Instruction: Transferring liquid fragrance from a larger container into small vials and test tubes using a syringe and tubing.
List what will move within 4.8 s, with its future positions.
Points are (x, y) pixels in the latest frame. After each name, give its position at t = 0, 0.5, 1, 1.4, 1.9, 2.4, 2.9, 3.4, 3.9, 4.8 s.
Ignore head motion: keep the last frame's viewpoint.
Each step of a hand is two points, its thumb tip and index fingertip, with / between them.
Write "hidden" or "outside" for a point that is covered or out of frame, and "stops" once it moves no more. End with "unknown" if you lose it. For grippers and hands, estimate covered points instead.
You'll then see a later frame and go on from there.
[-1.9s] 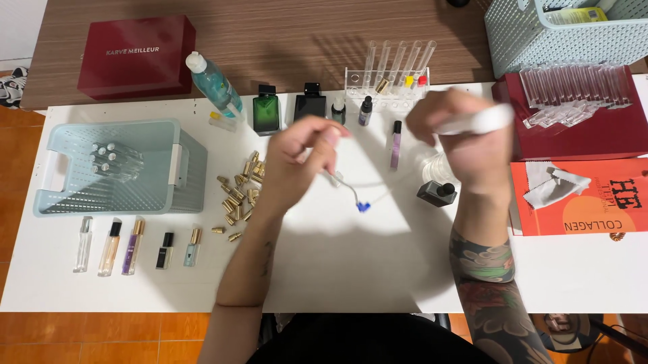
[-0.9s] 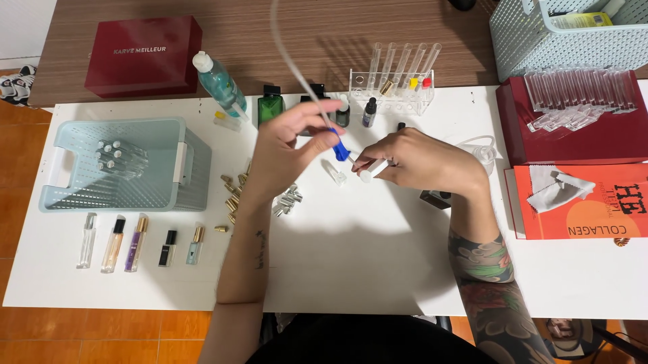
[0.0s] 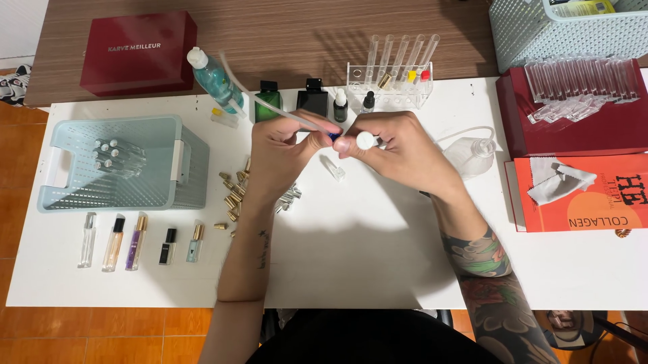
clear plastic syringe: (373, 143) (480, 115) (485, 105) (493, 99) (457, 122) (435, 129) (415, 130) (488, 82) (519, 74) (432, 133)
clear tubing with blue connector: (335, 136) (338, 188) (354, 198) (354, 198) (354, 198) (354, 198) (354, 198) (354, 198) (322, 180) (353, 173)
small clear glass vial: (333, 168) (331, 165) (330, 164) (393, 139) (393, 157) (383, 159) (388, 162) (351, 171) stops
left hand: (330, 134)/(333, 128) (328, 178)/(329, 162) (335, 175)/(322, 161) (383, 159)/(377, 141) (387, 178)/(384, 158) (381, 179)/(378, 160) (373, 181)/(368, 161) (351, 179)/(345, 166) (296, 134)/(285, 135) (352, 151)/(352, 140)
right hand: (337, 149)/(346, 149) (468, 98)/(454, 110) (626, 101)/(547, 114) (584, 75)/(517, 113) (539, 87)/(488, 139) (478, 92)/(464, 120) (452, 93)/(438, 93) (516, 63)/(525, 55) (537, 57)/(548, 40) (435, 139)/(455, 122)

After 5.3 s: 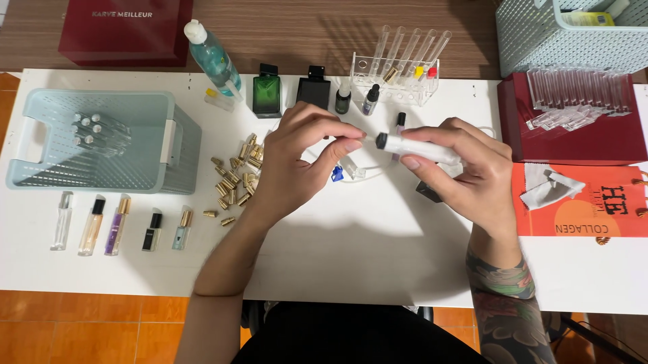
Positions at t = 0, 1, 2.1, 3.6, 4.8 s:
clear plastic syringe: (417, 149) (404, 167) (539, 120) (389, 162) (385, 155)
clear tubing with blue connector: (337, 174) (346, 160) (376, 140) (285, 157) (315, 133)
left hand: (357, 145)/(356, 134) (332, 139)/(346, 140) (357, 131)/(363, 143) (364, 146)/(393, 148) (347, 116)/(371, 123)
right hand: (405, 159)/(414, 133) (391, 173)/(401, 155) (530, 116)/(537, 109) (405, 188)/(410, 189) (423, 205)/(429, 208)

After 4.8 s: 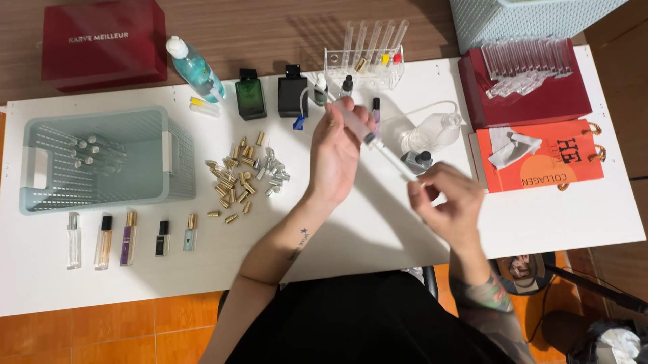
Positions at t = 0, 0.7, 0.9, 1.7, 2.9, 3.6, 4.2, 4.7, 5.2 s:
clear plastic syringe: (369, 138) (385, 116) (387, 115) (331, 114) (316, 111) (321, 112) (501, 101) (528, 94) (453, 88)
clear tubing with blue connector: (300, 122) (307, 119) (305, 119) (262, 108) (252, 103) (255, 104) (360, 121) (397, 183) (349, 186)
left hand: (325, 104)/(350, 108) (331, 115)/(349, 99) (330, 116)/(348, 98) (273, 113)/(292, 91) (257, 112)/(277, 86) (261, 110)/(280, 85) (368, 185)/(382, 125) (355, 147)/(347, 115) (374, 137)/(383, 128)
right hand: (412, 181)/(419, 184) (463, 121)/(460, 127) (410, 150)/(435, 94) (319, 151)/(313, 128) (310, 159)/(307, 145) (310, 156)/(304, 125) (494, 107)/(496, 82) (536, 102)/(554, 76) (502, 75)/(460, 78)

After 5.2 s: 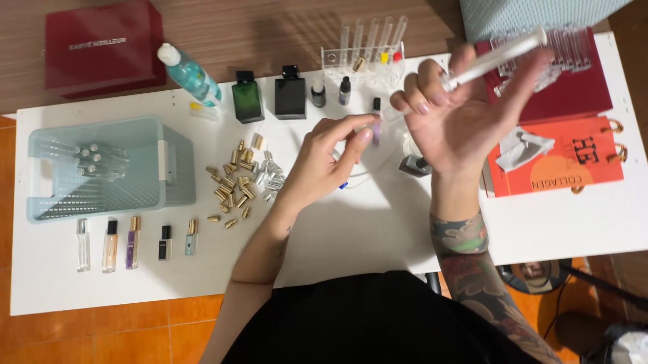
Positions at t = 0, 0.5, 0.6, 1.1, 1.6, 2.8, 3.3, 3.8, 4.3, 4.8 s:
clear plastic syringe: (456, 81) (457, 103) (456, 103) (458, 105) (464, 127) (374, 147) (372, 131) (370, 135) (525, 87) (515, 71)
clear tubing with blue connector: (343, 184) (353, 174) (353, 174) (358, 173) (339, 182) (331, 126) (336, 125) (344, 138) (319, 170) (322, 166)
left hand: (370, 133)/(380, 123) (375, 142)/(376, 136) (375, 143)/(375, 136) (377, 146)/(383, 142) (332, 118)/(346, 120) (332, 126)/(339, 101) (329, 119)/(337, 111) (336, 136)/(344, 133) (312, 162)/(320, 162) (313, 157)/(302, 133)
right hand: (511, 66)/(463, 70) (558, 75)/(474, 131) (556, 77)/(474, 133) (559, 77)/(477, 131) (474, 143)/(432, 134) (364, 159)/(347, 144) (344, 143)/(344, 124) (339, 151)/(356, 136) (603, 97)/(498, 122) (585, 47)/(517, 98)

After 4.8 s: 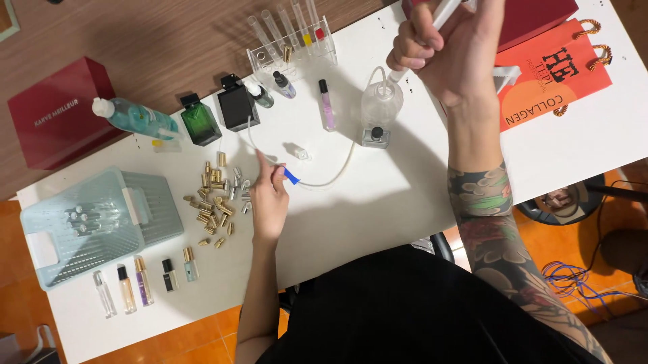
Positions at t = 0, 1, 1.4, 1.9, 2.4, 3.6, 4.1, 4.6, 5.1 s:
clear plastic syringe: (430, 30) (417, 48) (391, 74) (381, 82) (364, 94) (451, 47) (476, 19) (486, 12) outside
clear tubing with blue connector: (291, 176) (299, 193) (299, 193) (299, 193) (299, 193) (299, 193) (299, 193) (286, 167) (309, 183)
small clear glass vial: (300, 153) (308, 125) (314, 144) (312, 148) (310, 153) (311, 162) (306, 163) (314, 162) (314, 162)
left hand: (280, 169)/(263, 149) (319, 139)/(306, 119) (330, 155)/(321, 130) (332, 158)/(321, 134) (333, 160)/(321, 137) (321, 165)/(314, 146) (314, 164)/(306, 152) (261, 127)/(248, 123) (280, 115)/(275, 100)
right hand: outside/(448, 56) outside/(435, 71) (470, 9)/(416, 87) (443, 17)/(411, 95) (391, 41)/(391, 89) outside/(496, 32) outside outside outside

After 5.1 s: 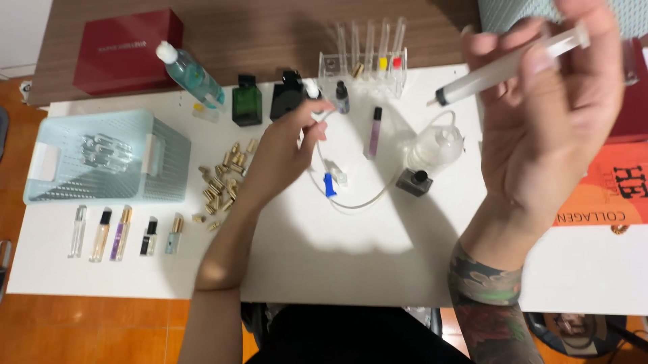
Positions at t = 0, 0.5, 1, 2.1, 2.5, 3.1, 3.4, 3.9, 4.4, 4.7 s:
clear plastic syringe: (509, 68) (424, 131) (383, 143) (378, 146) (387, 143) (386, 146) (382, 151) stops
clear tubing with blue connector: (329, 184) (197, 205) (146, 191) (212, 179) (224, 176) (237, 178) (237, 181) (236, 187) (239, 183) (247, 177)
left hand: (323, 125)/(325, 112) (300, 175)/(301, 167) (289, 154)/(288, 142) (305, 142)/(303, 133) (313, 144)/(310, 135) (315, 143)/(311, 135) (317, 147)/(312, 137) (317, 149)/(312, 139) stops
right hand: (533, 57)/(551, 29) (432, 128)/(454, 117) (381, 148)/(384, 131) (368, 155)/(374, 132) (374, 152)/(381, 129) (372, 156)/(379, 131) (368, 161)/(373, 136) stops

